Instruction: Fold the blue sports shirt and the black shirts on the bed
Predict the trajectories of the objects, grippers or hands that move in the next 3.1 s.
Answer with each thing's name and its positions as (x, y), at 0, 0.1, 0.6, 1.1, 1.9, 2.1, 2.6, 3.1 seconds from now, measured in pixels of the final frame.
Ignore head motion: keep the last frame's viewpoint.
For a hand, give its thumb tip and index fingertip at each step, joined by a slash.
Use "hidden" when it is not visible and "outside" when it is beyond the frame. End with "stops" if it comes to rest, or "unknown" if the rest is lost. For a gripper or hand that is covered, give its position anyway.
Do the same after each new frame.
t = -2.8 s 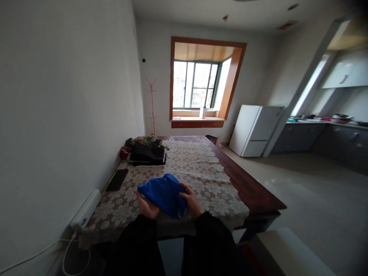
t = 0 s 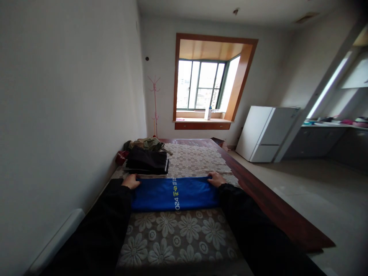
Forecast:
blue sports shirt: (174, 193) (174, 191) (178, 206) (180, 234) (179, 226) (179, 228) (180, 227) (182, 225)
left hand: (140, 182)/(140, 179) (139, 181)/(139, 179) (121, 223)/(118, 219) (129, 228)/(131, 226) (130, 193)/(131, 191) (133, 196)/(130, 195) (140, 195)/(139, 190) (140, 187)/(146, 183)

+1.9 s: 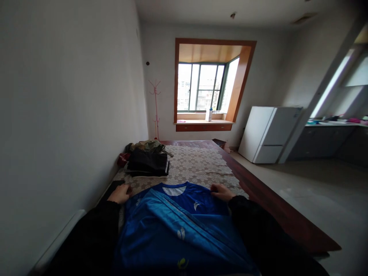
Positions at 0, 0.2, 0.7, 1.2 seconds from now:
left hand: (131, 195)/(131, 193) (133, 198)/(131, 197) (141, 197)/(140, 193) (141, 189)/(146, 186)
right hand: (212, 195)/(211, 193) (213, 193)/(212, 191) (217, 197)/(212, 192) (223, 192)/(212, 188)

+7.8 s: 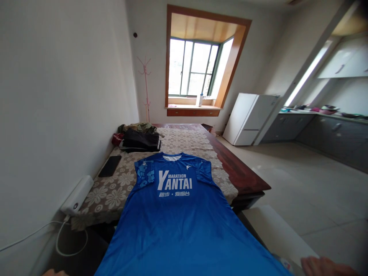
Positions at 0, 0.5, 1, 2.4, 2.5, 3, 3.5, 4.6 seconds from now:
blue sports shirt: hidden (179, 215) (178, 200) (174, 181) (174, 181) (175, 182) (175, 184) (177, 187)

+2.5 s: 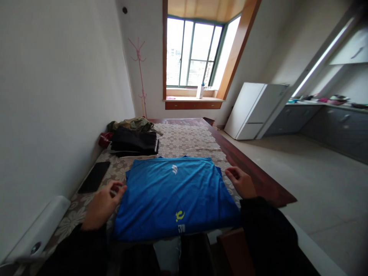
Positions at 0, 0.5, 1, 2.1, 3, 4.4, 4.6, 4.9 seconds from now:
blue sports shirt: (175, 197) (177, 198) (177, 202) (180, 212) (176, 185) stops
left hand: (126, 187)/(122, 186) (116, 242)/(112, 241) (109, 257)/(102, 254) (87, 257)/(92, 245) (160, 179)/(161, 171) (146, 183)/(144, 173) (128, 188)/(121, 184) (130, 188)/(125, 190)
right hand: (225, 173)/(225, 173) (239, 224)/(235, 230) (244, 226)/(245, 236) (270, 225)/(265, 218) (193, 177)/(189, 168) (204, 180)/(204, 170) stops

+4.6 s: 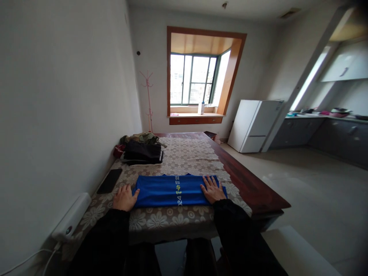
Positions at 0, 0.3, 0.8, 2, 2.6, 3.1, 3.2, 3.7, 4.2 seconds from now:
blue sports shirt: (178, 191) (178, 190) (178, 190) (162, 193) (162, 192) (163, 194) (163, 193) (180, 189) (183, 188)
right hand: (202, 186)/(203, 177) (204, 184)/(205, 177) (206, 183)/(205, 177) (188, 195)/(186, 184) (194, 188)/(191, 178) (168, 188)/(167, 176) (159, 183)/(158, 175) (175, 175)/(167, 168) (195, 177)/(189, 175)

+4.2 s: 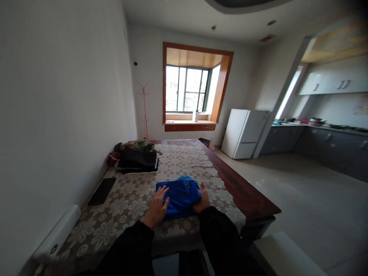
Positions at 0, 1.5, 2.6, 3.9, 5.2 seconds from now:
left hand: (167, 198)/(169, 189) (176, 209)/(177, 196) (169, 204)/(169, 192) stops
right hand: (191, 185)/(184, 183) (202, 204)/(196, 189) (190, 196)/(186, 186) (201, 201)/(196, 184) unknown

